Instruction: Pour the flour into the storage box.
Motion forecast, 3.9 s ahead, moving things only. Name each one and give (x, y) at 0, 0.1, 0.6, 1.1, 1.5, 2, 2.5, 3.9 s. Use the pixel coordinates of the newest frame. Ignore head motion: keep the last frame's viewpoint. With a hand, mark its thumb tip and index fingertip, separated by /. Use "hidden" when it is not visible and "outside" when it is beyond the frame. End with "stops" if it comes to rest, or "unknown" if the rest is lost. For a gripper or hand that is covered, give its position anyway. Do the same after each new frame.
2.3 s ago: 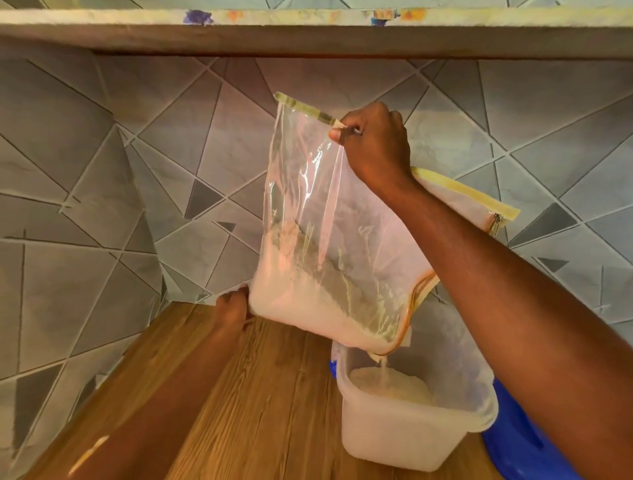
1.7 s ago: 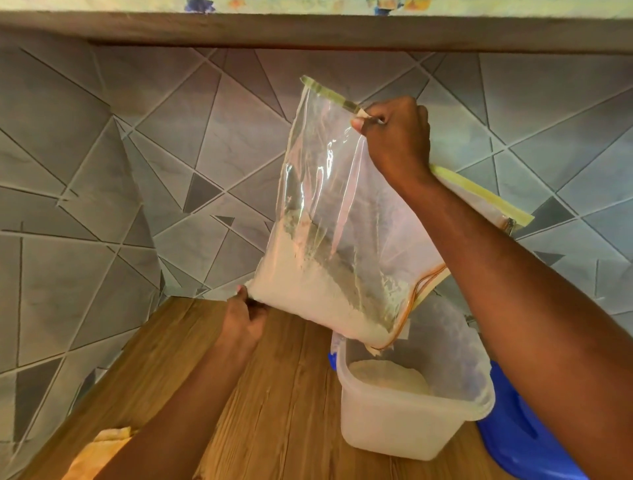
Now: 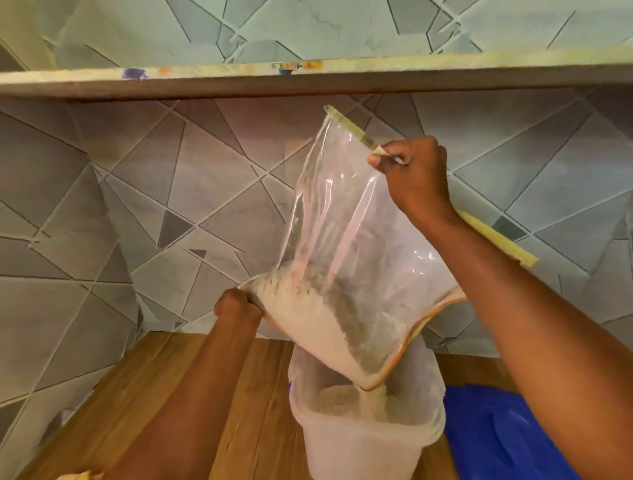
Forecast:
clear plastic flour bag: (366, 259) (369, 256) (374, 267) (371, 263) (372, 259) (376, 255) (378, 252) (379, 249)
right hand: (369, 155)/(375, 159) (375, 156)/(378, 157) (386, 169)/(388, 173) (386, 171)/(386, 179) (395, 165)/(392, 166) (404, 161)/(403, 165) (402, 154)/(402, 155) (409, 156)/(413, 167)

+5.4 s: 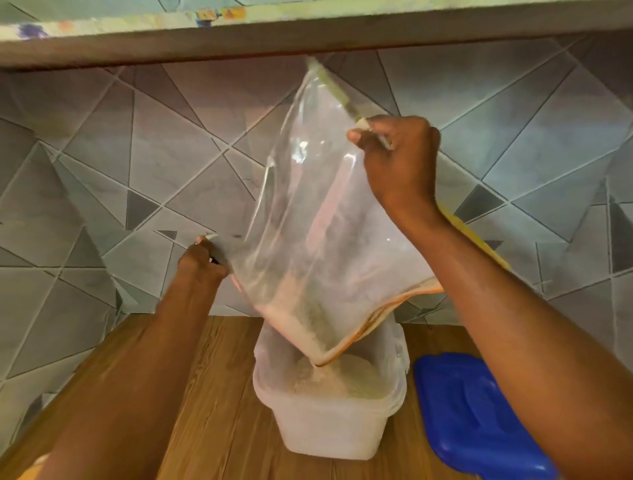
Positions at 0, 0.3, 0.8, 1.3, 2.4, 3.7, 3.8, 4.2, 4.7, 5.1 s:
clear plastic flour bag: (336, 230) (340, 227) (331, 231) (335, 236) (343, 230) (348, 215) (341, 227) (344, 231) (343, 217) (340, 217)
left hand: (216, 238)/(222, 239) (219, 233)/(226, 236) (214, 225)/(220, 231) (225, 228)/(228, 232) (215, 221)/(222, 226) (208, 209)/(205, 209) (209, 210)/(206, 211) (211, 204)/(211, 207) (206, 214)/(205, 212) (205, 218)/(206, 216)
right hand: (352, 125)/(358, 138) (365, 117)/(367, 131) (353, 120)/(356, 139) (347, 125)/(347, 130) (381, 118)/(385, 144) (412, 117)/(413, 136) (396, 131)/(401, 148) (391, 134)/(405, 153) (391, 134)/(400, 145) (395, 124)/(395, 128)

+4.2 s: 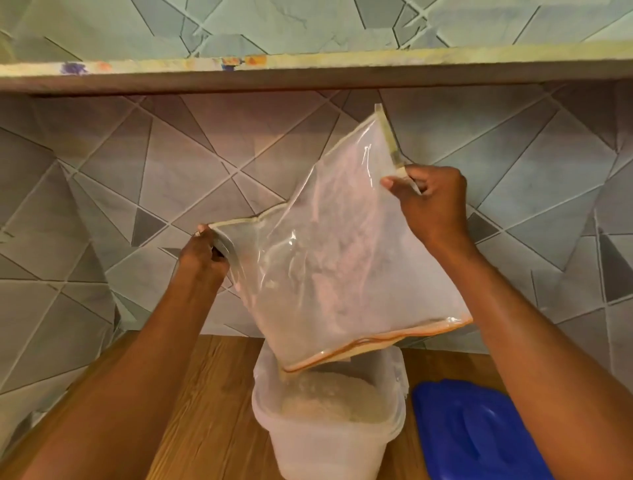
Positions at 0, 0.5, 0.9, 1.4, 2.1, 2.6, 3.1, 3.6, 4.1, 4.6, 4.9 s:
clear plastic flour bag: (346, 253) (346, 241) (343, 241) (345, 240) (335, 249) (328, 238) (333, 232) (333, 238) (326, 245) (325, 237) (330, 248)
left hand: (220, 224)/(220, 227) (214, 234)/(214, 232) (214, 238)/(215, 236) (211, 234)/(211, 234) (204, 241)/(206, 243) (202, 238)/(200, 240) (203, 239)/(207, 242) (200, 237)/(199, 243) (194, 243)/(193, 247) (192, 242)/(195, 248) (197, 247)/(198, 253)
right hand: (392, 167)/(404, 183) (392, 166)/(400, 176) (396, 158)/(396, 161) (398, 151)/(402, 160) (377, 158)/(389, 171) (376, 150)/(380, 162) (383, 142)/(387, 156) (380, 151)/(387, 162) (362, 158)/(371, 172) (362, 158)/(370, 169) (351, 172)/(364, 182)

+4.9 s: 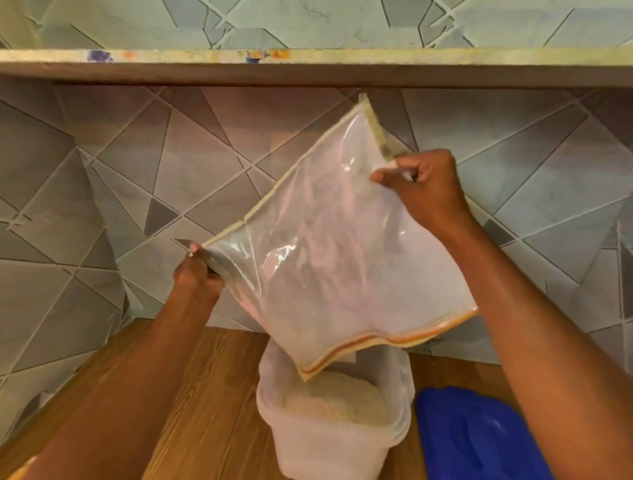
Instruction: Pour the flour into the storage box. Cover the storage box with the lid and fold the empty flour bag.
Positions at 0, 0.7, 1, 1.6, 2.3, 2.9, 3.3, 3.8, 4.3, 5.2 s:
clear plastic flour bag: (344, 247) (326, 228) (319, 227) (298, 243) (184, 308) (172, 370) (172, 396) (170, 390) stops
blue plastic lid: (477, 435) (477, 435) (477, 435) (477, 435) (477, 435) (477, 435) (477, 435) (477, 435) (477, 435) (519, 438)
left hand: (209, 240)/(210, 245) (281, 174)/(263, 165) (271, 166)/(257, 182) (222, 176)/(212, 195) (81, 334)/(75, 337) (96, 418)/(100, 418) (89, 421)/(87, 429) (152, 333)/(157, 325) (365, 367)/(363, 350) (464, 474)/(446, 441)
right hand: (369, 172)/(382, 183) (345, 146)/(344, 143) (364, 171)/(384, 153) (353, 262)/(359, 262) (222, 249)/(237, 232) (203, 315)/(210, 301) (194, 333)/(200, 323) (195, 302)/(202, 299) (416, 357)/(417, 355) (499, 470)/outside

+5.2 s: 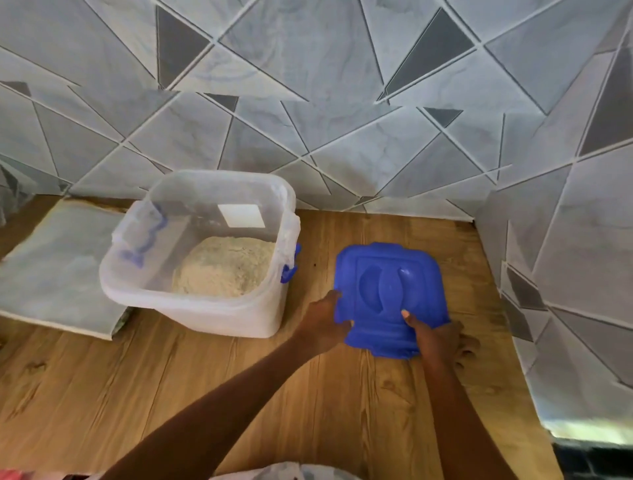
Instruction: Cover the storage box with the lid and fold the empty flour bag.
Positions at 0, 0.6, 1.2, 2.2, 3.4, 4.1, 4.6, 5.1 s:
blue plastic lid: (390, 297) (389, 290) (350, 201) (186, 232) (181, 237) (192, 238) (192, 239) (202, 237)
left hand: (352, 321)/(345, 295) (349, 323)/(336, 297) (261, 221)/(266, 199) (116, 215)/(108, 210) (138, 214)/(132, 216) (138, 214)/(129, 205) (137, 219)/(138, 230) (141, 214)/(124, 234)
right hand: (397, 313)/(441, 323) (410, 321)/(423, 315) (414, 245)/(399, 243) (275, 178)/(291, 203) (249, 203)/(288, 222) (266, 207)/(295, 186) (262, 203)/(293, 191) (262, 202)/(293, 193)

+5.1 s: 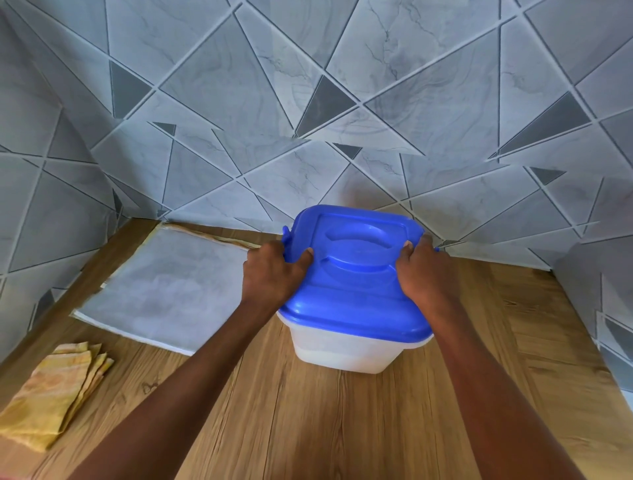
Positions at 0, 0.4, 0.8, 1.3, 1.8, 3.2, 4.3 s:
clear plastic flour bag: (173, 287) (173, 287) (173, 287) (173, 287) (173, 287) (172, 289) (203, 295)
translucent storage box: (350, 344) (351, 343) (361, 328) (376, 289) (374, 281) (367, 269) (367, 269)
blue plastic lid: (356, 271) (358, 269) (368, 255) (384, 223) (386, 217) (376, 217) (376, 217)
left hand: (310, 246)/(287, 263) (315, 271)/(282, 239) (325, 253)/(296, 227) (351, 217)/(322, 200) (329, 238)/(317, 233) (100, 299)/(86, 300) (191, 296)/(193, 297)
right hand: (410, 243)/(429, 235) (403, 264)/(433, 246) (416, 251)/(444, 231) (429, 217)/(451, 204) (431, 249)/(426, 263) (233, 335)/(252, 330) (254, 299)/(259, 314)

